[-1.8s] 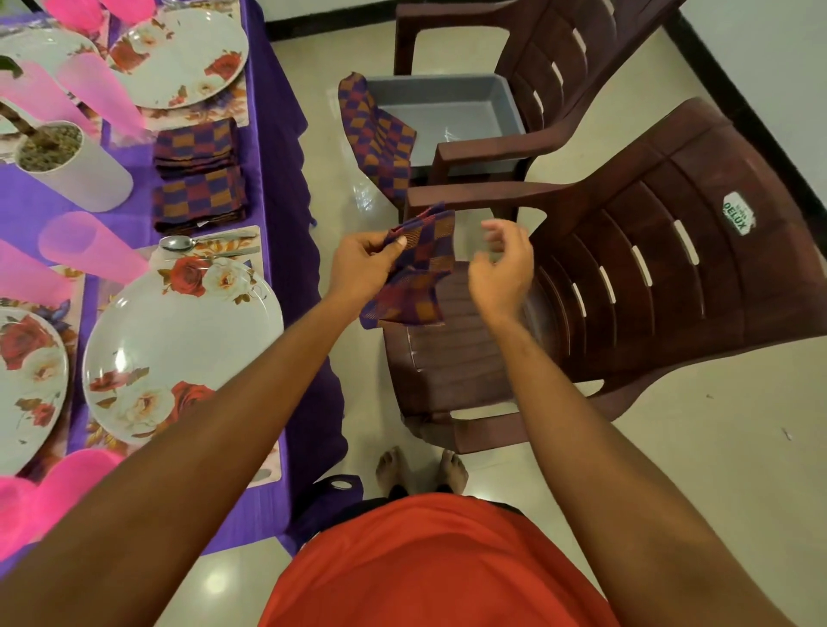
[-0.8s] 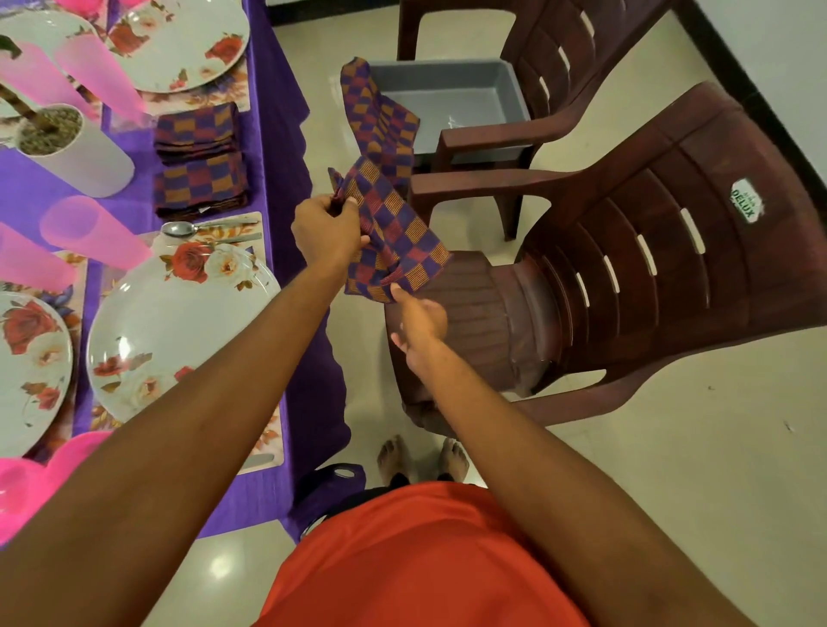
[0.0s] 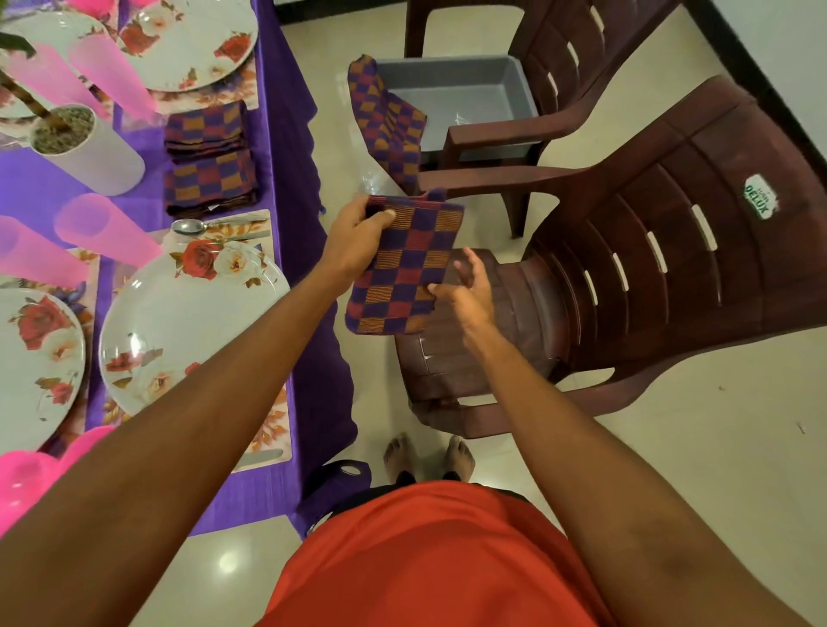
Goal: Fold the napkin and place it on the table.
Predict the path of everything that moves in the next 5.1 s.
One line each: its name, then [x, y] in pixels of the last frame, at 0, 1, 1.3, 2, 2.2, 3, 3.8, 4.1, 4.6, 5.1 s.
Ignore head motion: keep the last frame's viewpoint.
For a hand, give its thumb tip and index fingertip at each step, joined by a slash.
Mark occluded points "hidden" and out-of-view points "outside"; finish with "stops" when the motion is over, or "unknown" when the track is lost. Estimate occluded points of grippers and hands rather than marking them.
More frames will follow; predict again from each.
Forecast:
purple checkered napkin: [403, 264] [413, 283] [410, 293] [418, 310] [405, 303] [125, 410] outside outside [50, 233] [42, 232]
left hand: [387, 209]/[396, 206] [393, 273]/[374, 245] [385, 296]/[376, 256] [375, 283]/[378, 282] [353, 280]/[350, 281] outside outside outside outside outside
right hand: [431, 288]/[460, 254] [445, 253]/[461, 235] [435, 299]/[439, 256] [432, 285]/[442, 281] [417, 269]/[425, 276] [65, 437]/[73, 398] outside outside [8, 232]/[3, 209] [1, 221]/[7, 198]

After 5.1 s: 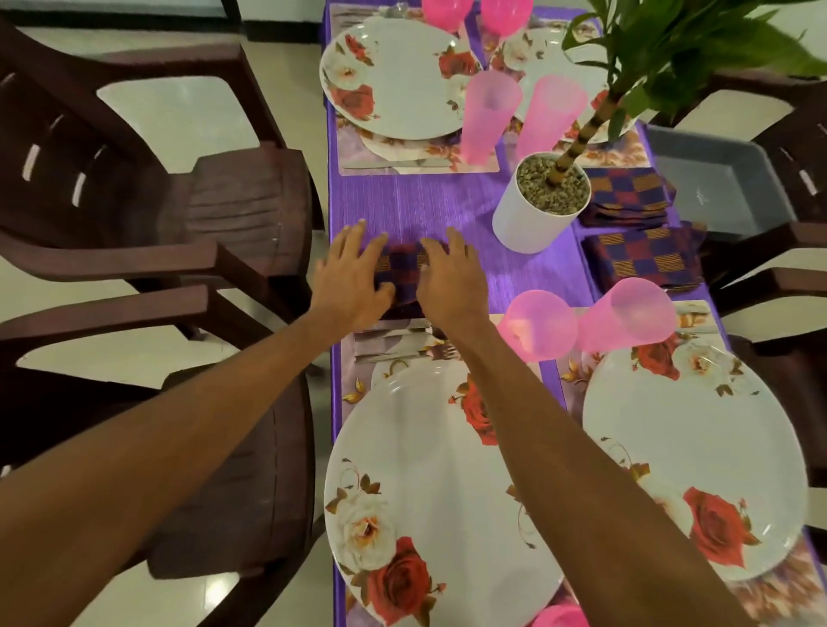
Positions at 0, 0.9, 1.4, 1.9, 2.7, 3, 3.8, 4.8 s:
purple checkered napkin: [401, 274] [370, 255] stops
purple checkered napkin: [658, 190] [658, 190] [658, 190] [658, 190] [658, 190] [654, 180] [689, 167] outside
left hand: [392, 280]/[382, 234] [529, 411]/[529, 398] outside outside [727, 218]/[718, 218] [717, 226]/[691, 221] [731, 185]/[727, 185] outside
right hand: [425, 270]/[427, 242] [548, 435]/[543, 441] outside outside [788, 210]/[772, 223] [785, 211]/[777, 232] [788, 207]/[777, 220] outside

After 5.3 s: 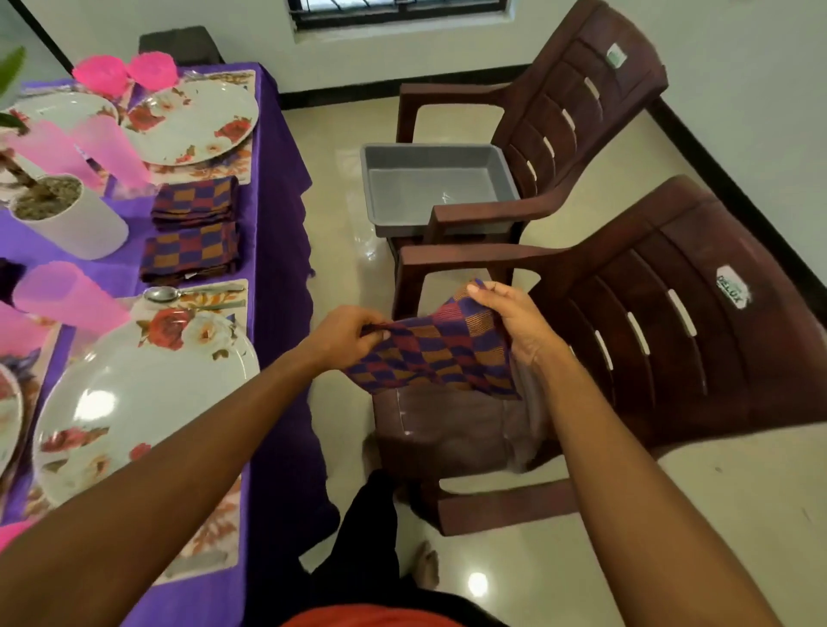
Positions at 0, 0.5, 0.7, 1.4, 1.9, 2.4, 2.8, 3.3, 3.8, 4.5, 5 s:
purple checkered napkin: [437, 349] [411, 390] [432, 399] [347, 490] [269, 594] [306, 625] outside outside outside outside outside
left hand: [385, 333]/[395, 333] [375, 381]/[383, 381] [361, 412]/[366, 406] [286, 519]/[299, 506] outside outside outside outside outside outside outside
right hand: [464, 299]/[462, 298] [490, 371]/[486, 341] [495, 361]/[498, 356] [328, 566]/[337, 549] outside outside outside outside outside outside outside

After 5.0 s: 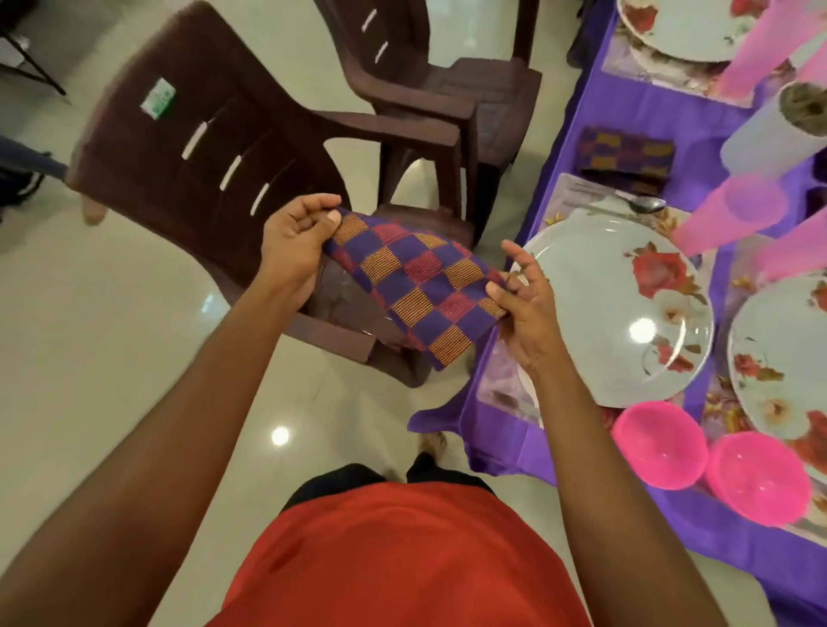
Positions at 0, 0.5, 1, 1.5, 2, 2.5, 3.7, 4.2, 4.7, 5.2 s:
purple checkered napkin: [416, 284] [441, 262] [471, 274] [477, 279] [524, 277] [593, 253] [577, 221] [600, 216] [601, 229] [617, 138]
left hand: [334, 221]/[340, 207] [402, 172]/[408, 166] [447, 245]/[438, 204] [443, 264]/[463, 238] [519, 228]/[529, 228] [582, 195]/[597, 179] [573, 186]/[571, 181] [575, 175]/[581, 164] [644, 148]/[619, 151] [595, 44]/[587, 70]
right hand: [483, 285]/[497, 249] [482, 262]/[484, 232] [523, 265]/[521, 243] [509, 282]/[522, 272] [559, 267]/[559, 252] [614, 212]/[602, 196] [607, 210]/[606, 200] [640, 184]/[670, 152] [619, 154]/[609, 163] [667, 130]/[687, 112]

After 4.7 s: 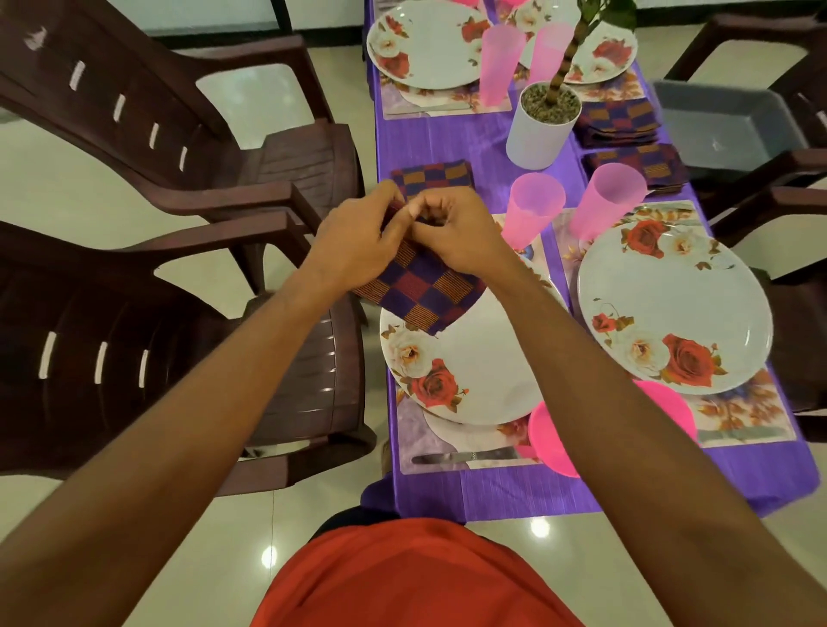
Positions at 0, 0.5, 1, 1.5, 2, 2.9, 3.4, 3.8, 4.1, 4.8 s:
purple checkered napkin: [421, 284] [397, 201] [383, 115] [418, 133] stops
left hand: [417, 208]/[403, 212] [335, 133]/[343, 153] [360, 134]/[357, 106] [404, 148]/[396, 124] [411, 141]/[395, 109] [418, 133]/[406, 111] [403, 160]/[408, 158] [419, 296]/[426, 289] [406, 337]/[395, 318] [393, 324]/[380, 300]
right hand: [402, 218]/[401, 224] [432, 181]/[442, 160] [419, 112]/[424, 70] [445, 128]/[450, 102] [450, 128]/[454, 102] [423, 126]/[439, 106] [432, 116]/[434, 135] [543, 221]/[540, 234] [565, 305]/[562, 297] [556, 312]/[558, 304]

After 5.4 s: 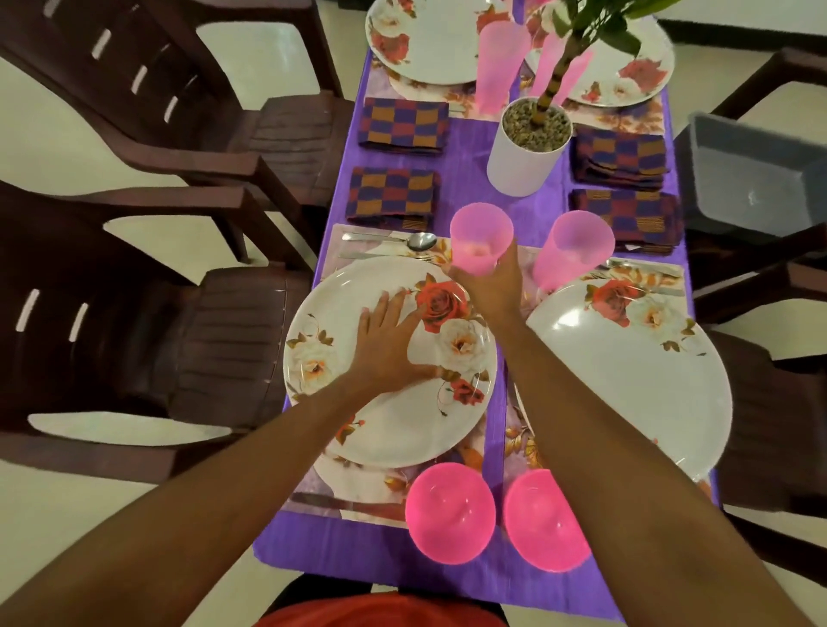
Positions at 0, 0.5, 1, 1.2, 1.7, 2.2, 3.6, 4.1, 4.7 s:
steel table knife: [666, 568] [666, 568] [666, 568] [666, 568] [666, 568] [666, 568] [666, 568] [642, 556] [644, 548]
left hand: [442, 367]/[421, 298] [443, 363]/[422, 299] [426, 459]/[426, 446] [420, 496]/[425, 467] [418, 484]/[424, 455] [431, 458]/[437, 440] [587, 476]/[568, 451] [547, 471]/[560, 462] [553, 466]/[558, 458]
right hand: [444, 267]/[492, 233] [450, 265]/[493, 232] [449, 435]/[461, 414] [458, 480]/[465, 458] [470, 459]/[468, 452] [530, 464]/[531, 454] [648, 526]/[644, 512] [645, 543]/[634, 529] [654, 537]/[646, 522]

